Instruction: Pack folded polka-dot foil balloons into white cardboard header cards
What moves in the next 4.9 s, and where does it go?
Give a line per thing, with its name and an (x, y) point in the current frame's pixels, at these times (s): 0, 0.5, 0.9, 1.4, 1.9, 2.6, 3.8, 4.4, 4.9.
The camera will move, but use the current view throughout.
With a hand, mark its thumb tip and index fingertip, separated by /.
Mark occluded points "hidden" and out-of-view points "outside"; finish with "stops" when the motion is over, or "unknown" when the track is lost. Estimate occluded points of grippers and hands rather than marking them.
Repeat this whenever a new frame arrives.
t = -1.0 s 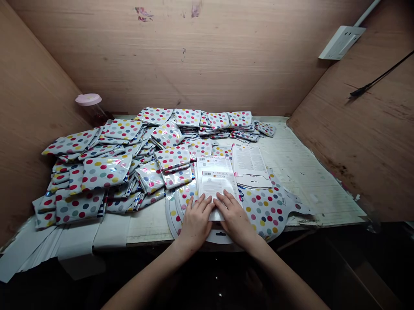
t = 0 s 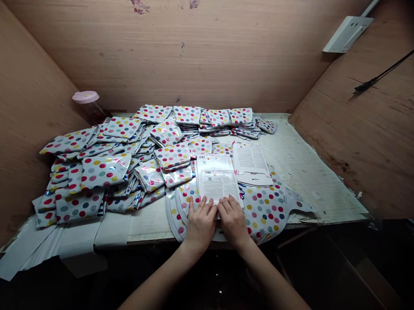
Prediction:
white cardboard header card: (219, 201) (220, 203) (220, 202) (219, 202) (220, 204) (221, 197) (309, 162) stops
white cardboard header card: (214, 163) (214, 163) (214, 163) (214, 163) (214, 163) (214, 163) (219, 180) (212, 171) (188, 213)
left hand: (213, 215)/(221, 208) (214, 216)/(222, 214) (211, 216)/(220, 211) (212, 215)/(222, 209) (218, 245)/(221, 214) (213, 220)/(209, 217) (215, 196)/(196, 182) (201, 196)/(195, 192) (205, 223)/(204, 213)
right hand: (222, 209)/(215, 206) (228, 223)/(221, 217) (226, 222)/(219, 223) (229, 222)/(219, 212) (235, 242)/(227, 228) (228, 222)/(234, 218) (266, 179)/(267, 176) (229, 195)/(218, 198) (222, 208)/(211, 208)

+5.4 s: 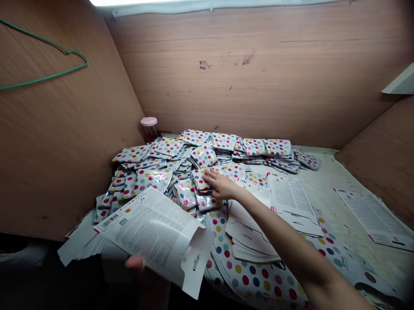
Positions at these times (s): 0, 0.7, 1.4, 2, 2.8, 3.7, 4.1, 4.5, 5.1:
white cardboard header card: (157, 236) (165, 217) (224, 204) (260, 247) (259, 234) (259, 235) (258, 236) (258, 236) (263, 240)
folded polka-dot foil balloon: (206, 178) (216, 225) (237, 247) hidden hidden hidden hidden hidden hidden
left hand: (179, 236)/(184, 218) (151, 223)/(174, 193) (211, 232)/(224, 207) (256, 272)/(271, 241) (258, 261)/(265, 242) (267, 299)/(265, 241) (267, 299)/(266, 242) (266, 299)/(265, 241) (263, 301)/(267, 245)
right hand: (214, 192)/(203, 178) (231, 241)/(211, 223) (236, 251)/(226, 231) (236, 258)/(230, 245) (279, 256)/(271, 253) (275, 261)/(272, 265) (272, 252)/(268, 255) (277, 257)/(273, 258) outside

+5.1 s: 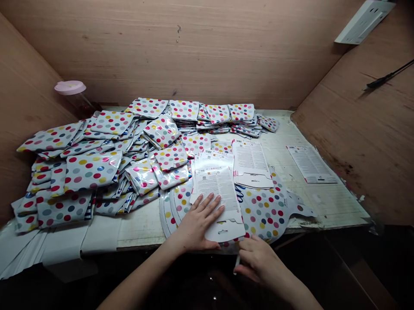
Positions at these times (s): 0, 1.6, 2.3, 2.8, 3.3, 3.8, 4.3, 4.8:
white cardboard header card: (219, 204) (320, 167) (321, 170) stops
white cardboard header card: (213, 161) (214, 182) (201, 200) (185, 224) (55, 242) (78, 218) (146, 195) (200, 206)
folded polka-dot foil balloon: (171, 157) (171, 157) (171, 157) (171, 157) (168, 159) (172, 216) (185, 229) hidden
white adhesive backing strip: (237, 263) (247, 279) hidden hidden hidden hidden hidden hidden
left hand: (221, 250)/(225, 206) (210, 183)/(193, 174) (205, 220)/(202, 216) unknown
right hand: (233, 256)/(241, 262) (330, 168)/(342, 170) (221, 215)/(218, 209) (215, 222)/(204, 220) (176, 178)/(167, 169) (181, 224)/(156, 207) (195, 233)/(181, 219) unknown

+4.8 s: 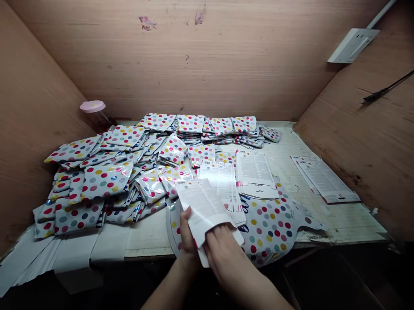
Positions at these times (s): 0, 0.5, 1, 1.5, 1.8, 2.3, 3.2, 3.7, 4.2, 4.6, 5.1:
white cardboard header card: (206, 215) (221, 216) (220, 216) (222, 217) (220, 209) (238, 203) (332, 191) stops
white cardboard header card: (220, 181) (220, 181) (220, 181) (220, 181) (220, 181) (204, 186) (214, 190) (191, 205) (117, 230) (25, 263) (110, 224)
folded polka-dot foil balloon: (175, 179) (175, 179) (175, 179) (175, 179) (175, 179) (175, 179) (175, 179) (172, 181) (170, 182) (163, 187) hidden
left hand: (199, 209)/(215, 202) (225, 256)/(228, 223) (225, 264)/(226, 224) (223, 265)/(225, 227) (214, 245)/(218, 242) (208, 216)/(197, 207) (210, 222)/(202, 211) (201, 250)/(199, 236) unknown

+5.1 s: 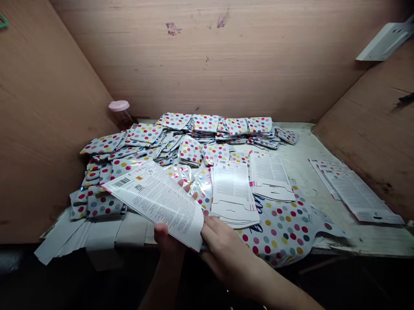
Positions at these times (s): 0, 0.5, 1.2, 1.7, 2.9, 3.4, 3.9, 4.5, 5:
white cardboard header card: (158, 201) (223, 218) (230, 211) (229, 211) (229, 203) (307, 181) (363, 194) stops
white cardboard header card: (232, 192) (232, 192) (232, 192) (232, 192) (232, 192) (242, 185) (239, 185) (235, 181) (199, 208)
left hand: (153, 224)/(175, 183) (212, 216)/(236, 207) (237, 255)/(238, 216) unknown
right hand: (206, 245)/(187, 223) (220, 230)/(221, 210) (246, 226)/(241, 225) (244, 224)/(243, 227) (243, 229)/(246, 229) (331, 203)/(341, 209) (312, 201)/(317, 202) (249, 213)/(239, 212) (227, 222)/(216, 234)

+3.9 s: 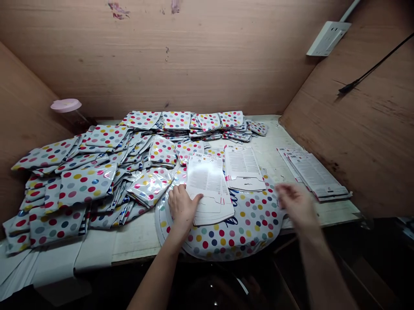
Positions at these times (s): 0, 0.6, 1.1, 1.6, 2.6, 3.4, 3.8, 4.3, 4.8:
white cardboard header card: (206, 184) (200, 184) (146, 229) outside (186, 228) (199, 211) (198, 212) (199, 211) (198, 206)
left hand: (198, 193)/(186, 186) (195, 215)/(188, 207) unknown
right hand: (276, 190)/(280, 190) (221, 210)/(212, 211) (194, 226)/(183, 241) (155, 195)/(139, 194) (185, 238)/(182, 222) (215, 227)/(212, 229) (216, 226)/(213, 230) (209, 249)/(208, 254) (216, 233)/(213, 234)

